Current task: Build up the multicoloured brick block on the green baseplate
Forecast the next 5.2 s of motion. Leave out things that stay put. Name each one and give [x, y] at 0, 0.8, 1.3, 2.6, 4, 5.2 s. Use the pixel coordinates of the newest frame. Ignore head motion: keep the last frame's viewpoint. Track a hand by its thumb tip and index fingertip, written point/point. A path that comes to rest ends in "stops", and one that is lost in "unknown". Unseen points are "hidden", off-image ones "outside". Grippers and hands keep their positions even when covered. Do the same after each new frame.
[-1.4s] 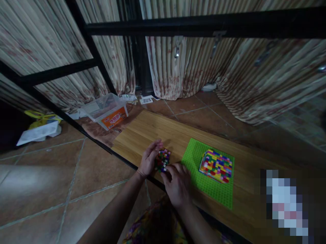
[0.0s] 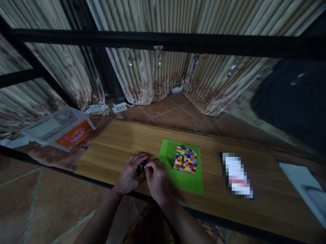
small white brick: hidden [197, 176] [199, 171] [194, 166] hidden hidden
left hand: [147, 171]/[151, 158] [148, 167]/[150, 166] stops
right hand: [149, 168]/[146, 169] [201, 178]/[197, 175] [201, 172]/[200, 171] [196, 169]/[195, 167] [197, 167]/[197, 166] [147, 167]/[146, 168]

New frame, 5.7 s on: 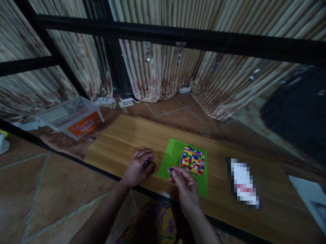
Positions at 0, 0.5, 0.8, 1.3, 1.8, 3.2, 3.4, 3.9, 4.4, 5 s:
small purple brick: [171, 170] [202, 177] [207, 174] [199, 167] [199, 167] hidden hidden hidden hidden hidden
small pink brick: hidden hidden hidden hidden hidden [152, 157] [152, 156] [165, 174] [202, 171] [207, 168]
right hand: [173, 171]/[171, 170] [204, 181]/[205, 178] [208, 176]/[207, 174] [200, 170]/[199, 168] [200, 170]/[199, 168] [163, 165]/[159, 161] [156, 158]/[151, 156] [165, 174]/[163, 173] [205, 172]/[202, 169] [207, 169]/[206, 168]

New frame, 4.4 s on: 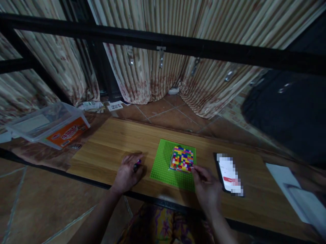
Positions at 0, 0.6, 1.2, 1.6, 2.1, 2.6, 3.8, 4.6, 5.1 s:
small pink brick: hidden hidden hidden hidden hidden hidden [168, 171] [193, 166] [192, 165]
left hand: [142, 166]/[145, 156] [142, 165]/[145, 156] [143, 166]/[145, 156] [144, 166]/[144, 156] [144, 169]/[146, 156] [131, 166]/[133, 150] [146, 167]/[148, 161] stops
right hand: [194, 169]/[192, 167] [196, 167]/[195, 166] [191, 163]/[192, 164] [192, 163]/[193, 163] [161, 176]/[154, 174] [146, 166]/[139, 161] [168, 174]/[168, 169] [194, 168]/[193, 168] [193, 166]/[193, 165]

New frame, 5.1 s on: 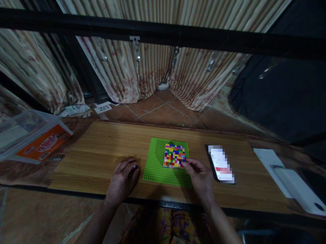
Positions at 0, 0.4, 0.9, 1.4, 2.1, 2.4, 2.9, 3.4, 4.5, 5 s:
small dark brick: hidden hidden hidden hidden [136, 167] [144, 174] [167, 167] [164, 160] hidden hidden
left hand: [137, 169]/[138, 165] [137, 169]/[138, 164] [139, 174]/[137, 161] [135, 177]/[137, 159] [135, 172]/[139, 168] [135, 171]/[138, 169] [135, 171]/[138, 168] [135, 171]/[138, 168] [137, 172]/[138, 167] [137, 174]/[138, 168]
right hand: [184, 162]/[185, 161] [184, 159]/[185, 160] [187, 161]/[188, 160] [140, 169]/[135, 168] [139, 168]/[134, 171] [145, 174]/[142, 175] [171, 174]/[166, 169] [167, 165]/[165, 163] [171, 169]/[167, 163] [137, 175]/[135, 169]

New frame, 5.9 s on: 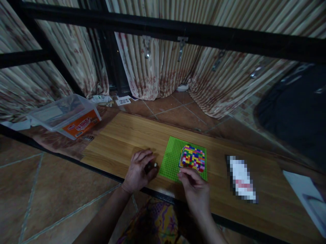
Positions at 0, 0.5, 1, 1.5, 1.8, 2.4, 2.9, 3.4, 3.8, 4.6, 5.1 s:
small white brick: [180, 171] [187, 163] [186, 162] [185, 161] hidden hidden hidden hidden hidden hidden hidden
small white brick: [155, 165] [155, 166] [155, 166] [155, 165] [157, 165] [153, 164] [160, 165] [173, 183] [186, 186] [189, 163] [189, 164]
left hand: [156, 168]/[157, 158] [156, 168]/[158, 166] [155, 167]/[158, 166] [155, 166]/[157, 165] [156, 167]/[157, 166] [154, 166]/[156, 162] [159, 169]/[162, 163] [176, 186]/[175, 175] [164, 182]/[167, 173] [153, 157]/[155, 159] [167, 163]/[169, 164]
right hand: [181, 173]/[179, 171] [189, 165]/[184, 165] [189, 165]/[184, 166] [188, 163]/[184, 164] [190, 165]/[187, 164] [189, 171]/[184, 164] [188, 174]/[183, 164] [178, 190]/[171, 181] [188, 188]/[182, 182] [191, 167]/[189, 163] [191, 168]/[189, 162]

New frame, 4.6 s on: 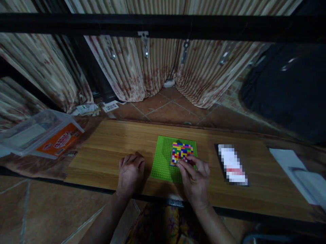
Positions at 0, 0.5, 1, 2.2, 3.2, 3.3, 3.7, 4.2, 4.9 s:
small white brick: hidden hidden [174, 175] [176, 163] hidden hidden hidden hidden hidden
small lilac brick: hidden hidden hidden hidden [167, 180] [167, 179] [167, 179] [182, 167] [181, 162]
left hand: [143, 161]/[145, 163] [155, 166]/[158, 166] [170, 178]/[175, 177] [168, 179]/[170, 178] [169, 182]/[170, 176] [169, 183]/[169, 174] stops
right hand: [180, 165]/[178, 161] [181, 165]/[178, 160] [177, 177]/[173, 174] [178, 164]/[177, 163] [181, 167]/[177, 164] [182, 169]/[178, 164] [171, 182]/[164, 178] [186, 170]/[182, 167] [185, 165]/[182, 163]

